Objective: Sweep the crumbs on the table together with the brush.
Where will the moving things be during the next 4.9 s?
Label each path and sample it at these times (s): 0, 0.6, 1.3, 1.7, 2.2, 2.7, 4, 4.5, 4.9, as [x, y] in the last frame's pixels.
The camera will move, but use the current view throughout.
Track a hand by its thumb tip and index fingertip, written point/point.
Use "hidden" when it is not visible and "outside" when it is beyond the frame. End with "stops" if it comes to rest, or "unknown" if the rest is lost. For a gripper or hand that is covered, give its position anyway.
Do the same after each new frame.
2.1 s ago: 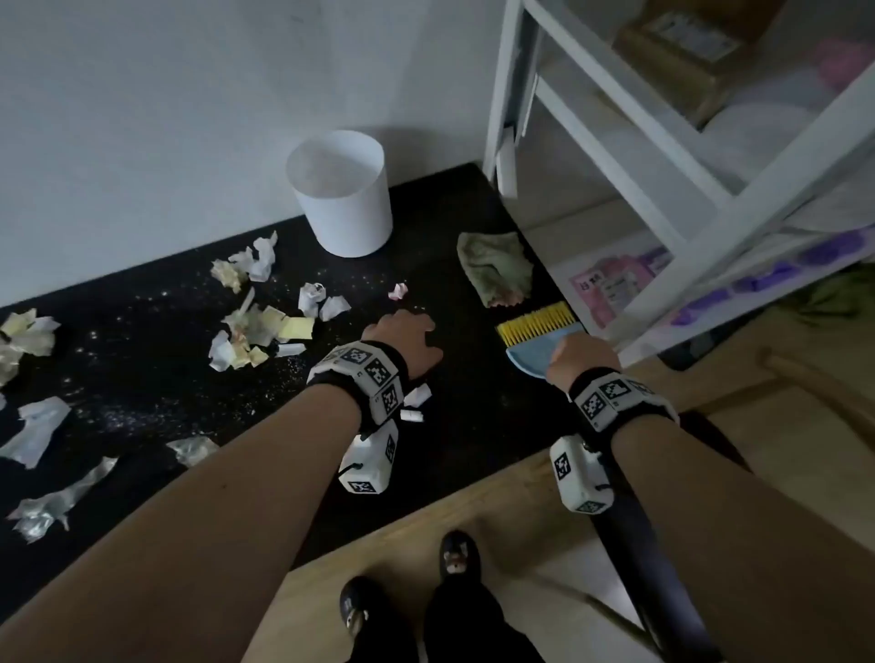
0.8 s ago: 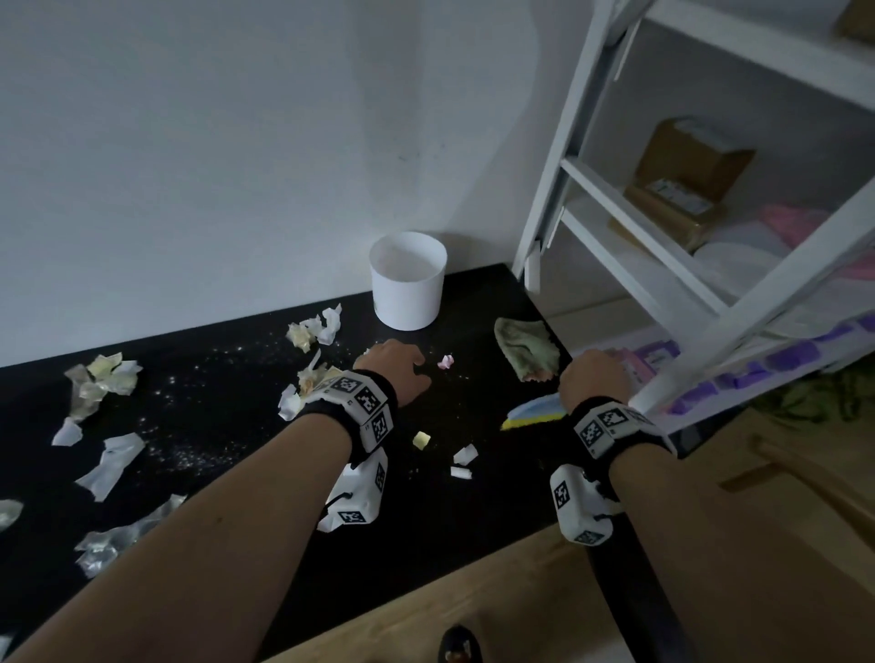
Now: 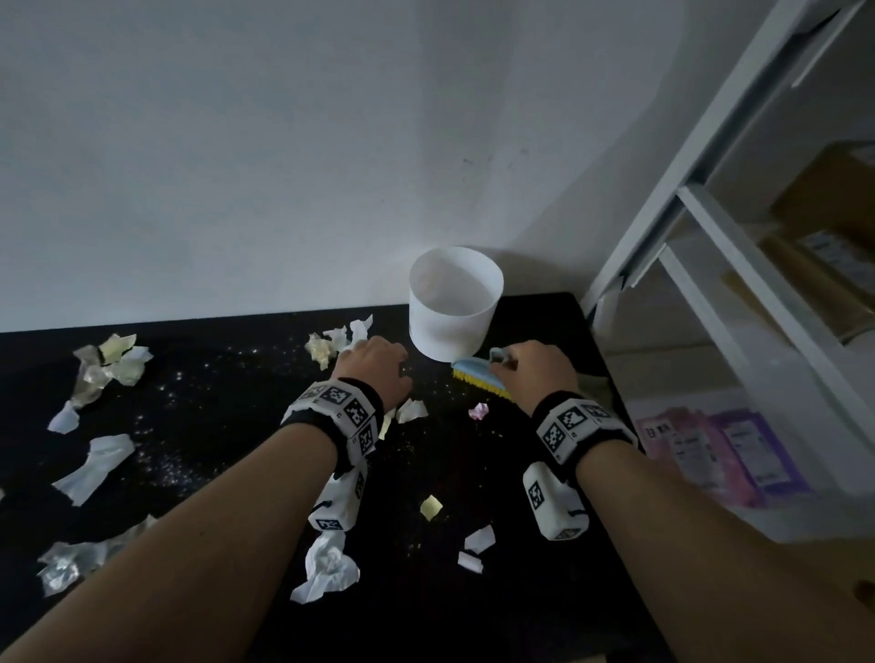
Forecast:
blue hand brush with yellow bristles: [480, 376] [496, 359] [516, 334] [483, 322] [457, 351] [491, 366] [487, 378] [487, 391] [456, 430]
small white plastic bin: [453, 303] [453, 303] [454, 301] [393, 294] [382, 291] [435, 303] stops
left hand: [407, 374]/[405, 354] [411, 337]/[405, 319] [424, 305]/[427, 316] [350, 295]/[347, 301] [334, 292]/[340, 297] [400, 298]/[401, 296] [349, 372]/[346, 357] [362, 386]/[362, 366] [389, 398]/[388, 379]
right hand: [491, 360]/[497, 369] [508, 353]/[515, 370] [530, 330]/[522, 331] [500, 316]/[508, 334] [464, 329]/[476, 348] [500, 344]/[512, 359] [495, 390]/[505, 402] [504, 399]/[507, 428] [471, 420]/[473, 446]

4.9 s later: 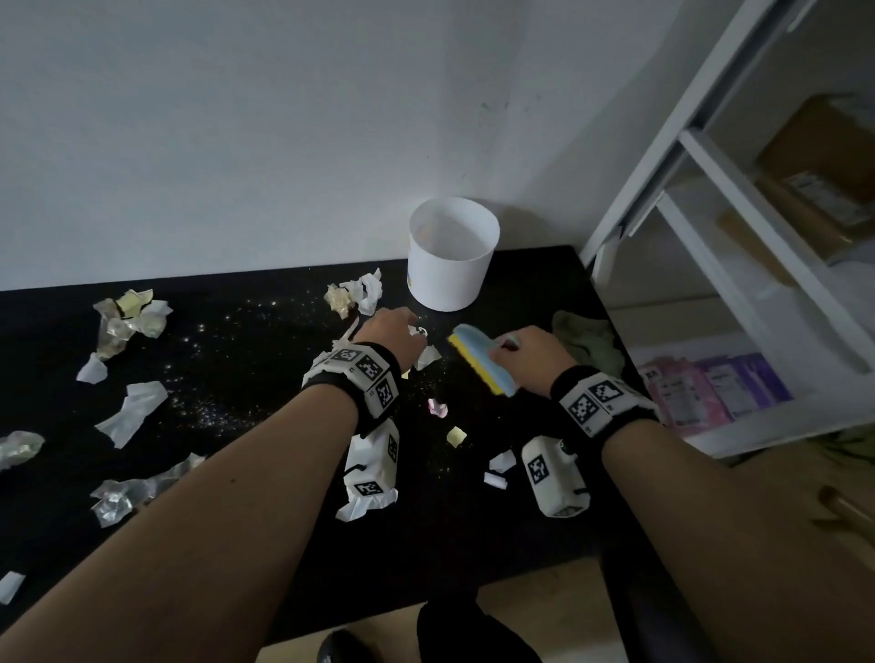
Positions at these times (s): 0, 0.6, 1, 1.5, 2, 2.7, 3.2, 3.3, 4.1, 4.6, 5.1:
blue hand brush with yellow bristles: [481, 360] [537, 396] [622, 419] [641, 442] [577, 438] [499, 382] [475, 324] [478, 312] [427, 336] [418, 331] [349, 272]
left hand: [418, 334]/[413, 319] [459, 360]/[455, 337] [478, 379]/[479, 351] [472, 384]/[473, 356] [459, 390]/[460, 363] [392, 372]/[392, 349] [375, 340]/[369, 318] [368, 337]/[360, 315] [338, 329]/[325, 311] [320, 322]/[311, 305] [284, 310]/[275, 295]
right hand: [495, 350]/[498, 373] [549, 382]/[561, 407] [633, 435]/[633, 441] [643, 455]/[649, 470] [581, 431]/[587, 455] [507, 391]/[511, 399] [492, 329]/[491, 348] [489, 324]/[491, 342] [431, 315]/[421, 326] [419, 310]/[410, 322] [364, 272]/[349, 280]

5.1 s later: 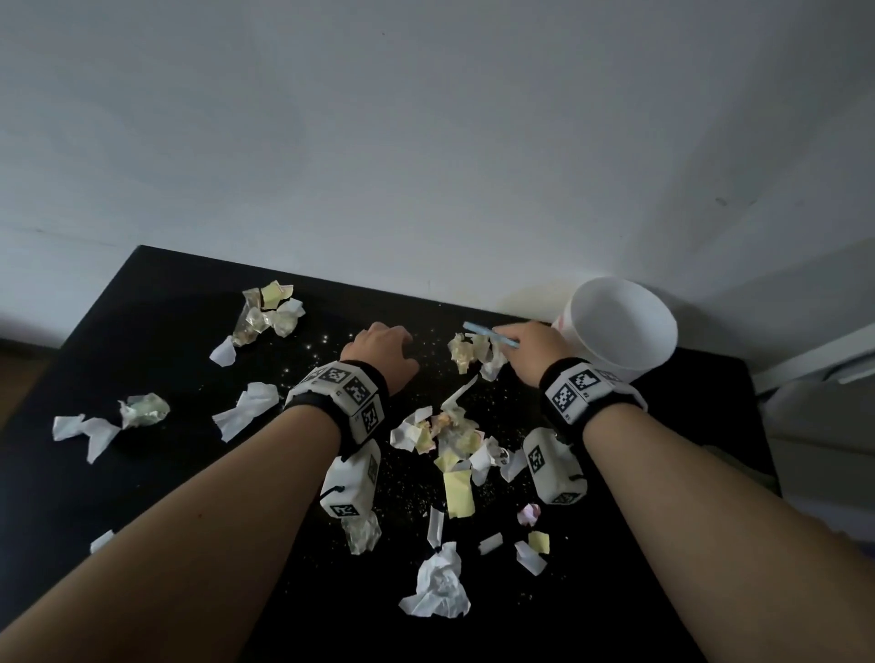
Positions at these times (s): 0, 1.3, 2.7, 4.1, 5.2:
blue hand brush with yellow bristles: [488, 335] [442, 309] [520, 362] [485, 376] [376, 307]
left hand: [412, 359]/[406, 336] [381, 338]/[381, 319] [437, 362]/[432, 336] [412, 390]/[403, 361] [319, 313]/[323, 294]
right hand: [505, 342]/[484, 342] [459, 316]/[445, 312] [535, 364]/[535, 382] [512, 378]/[496, 390] [392, 306]/[385, 306]

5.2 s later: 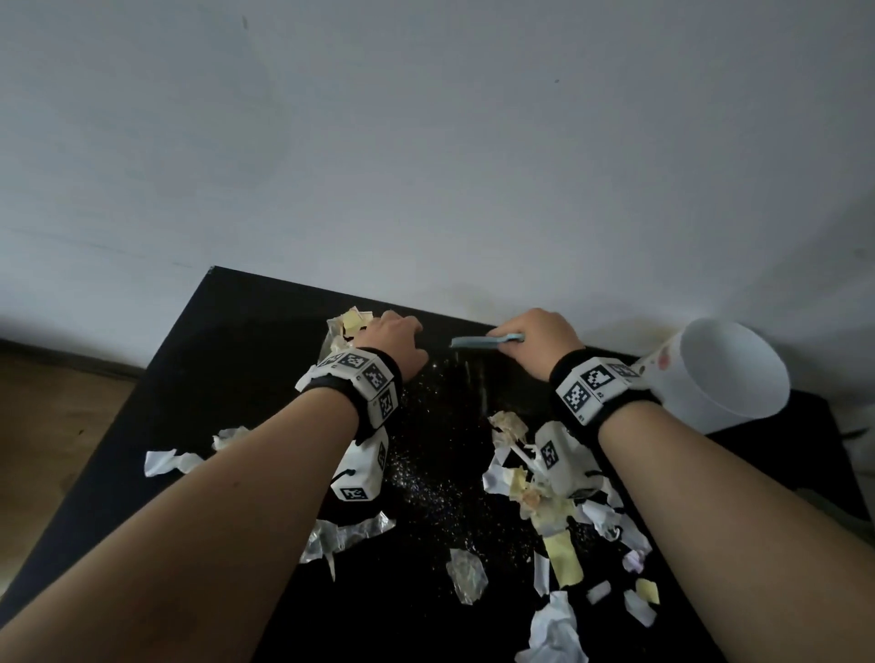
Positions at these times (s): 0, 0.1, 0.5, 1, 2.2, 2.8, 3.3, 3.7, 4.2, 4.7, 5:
blue hand brush with yellow bristles: [480, 343] [482, 343] [469, 350] [474, 369] [488, 355] [330, 300] [345, 329] [390, 378] [407, 382] [408, 356] [431, 380]
crumpled yellow and white paper scraps: [347, 328] [347, 328] [347, 328] [347, 328] [347, 328] [353, 340] [408, 447] stops
left hand: [420, 348]/[417, 326] [419, 351]/[415, 326] [416, 357]/[412, 332] [418, 362]/[412, 337] [434, 364]/[426, 340] [303, 334]/[300, 314] [299, 343]/[293, 319] [320, 352]/[315, 327] [352, 356]/[347, 330] [356, 369]/[349, 341] [366, 372]/[360, 343]
right hand: [499, 343]/[486, 342] [500, 343]/[486, 343] [492, 346]/[473, 346] [493, 362]/[482, 363] [513, 352]/[491, 356] [351, 295]/[333, 302] [365, 315]/[348, 316] [401, 373]/[394, 372] [426, 385]/[421, 382] [422, 366]/[414, 366] [442, 369]/[432, 371]

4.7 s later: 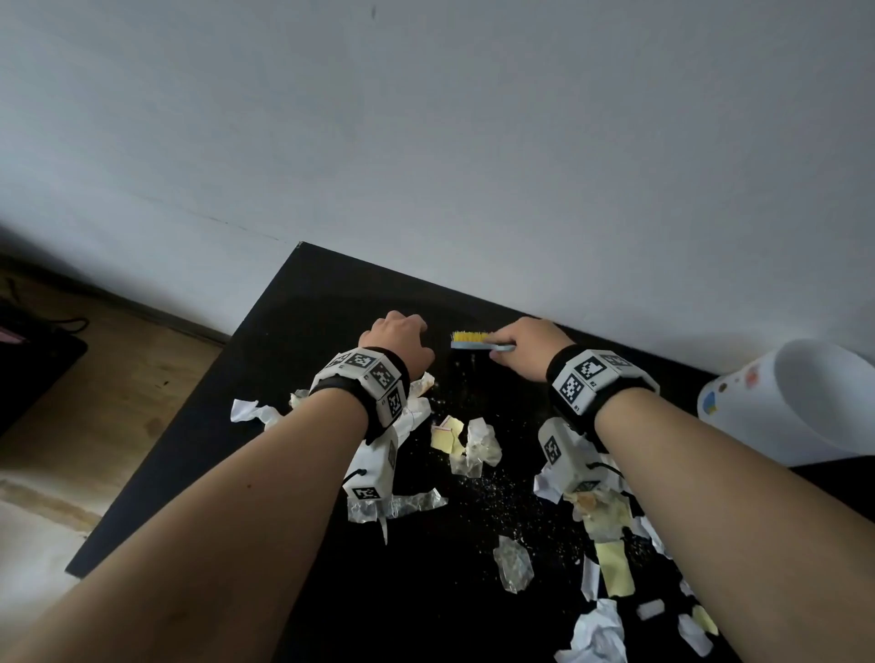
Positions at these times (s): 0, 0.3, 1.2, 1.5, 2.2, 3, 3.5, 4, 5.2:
blue hand brush with yellow bristles: [477, 342] [498, 368] [527, 404] [458, 372] [263, 321] [367, 362] [430, 348] [460, 343] [313, 358]
left hand: [426, 348]/[421, 322] [435, 352]/[431, 325] [436, 380]/[432, 349] [392, 384]/[387, 350] [226, 333]/[239, 315] [306, 327]/[313, 305] [356, 341]/[360, 317] [373, 350]/[375, 323] [263, 368]/[270, 342]
right hand: [491, 353]/[482, 353] [512, 358]/[500, 360] [544, 402]/[542, 411] [481, 371]/[464, 376] [285, 317]/[268, 319] [397, 356]/[378, 353] [453, 354]/[439, 353] [485, 348]/[475, 362] [322, 317]/[319, 303]

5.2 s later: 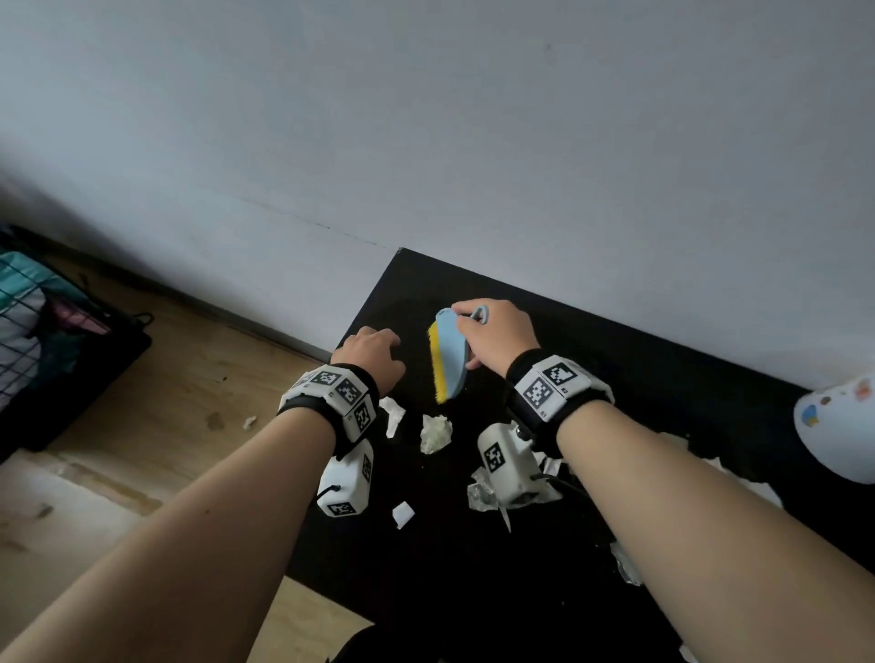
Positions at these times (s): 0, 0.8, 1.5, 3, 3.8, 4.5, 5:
blue hand brush with yellow bristles: [447, 353] [450, 363] [365, 398] [398, 517] [586, 532] [746, 432] outside
crumpled clear tape strip: [503, 496] [503, 496] hidden hidden [598, 601] [574, 538] [574, 538]
left hand: [396, 360]/[395, 337] [384, 349]/[385, 327] [330, 391]/[335, 368] [370, 468]/[375, 427] [497, 470]/[504, 427] [576, 406]/[588, 377] [775, 410]/[766, 380]
right hand: [462, 315]/[452, 303] [464, 327]/[458, 318] [386, 364]/[375, 349] [416, 479]/[416, 483] [598, 494]/[620, 531] [763, 442]/[749, 461] outside

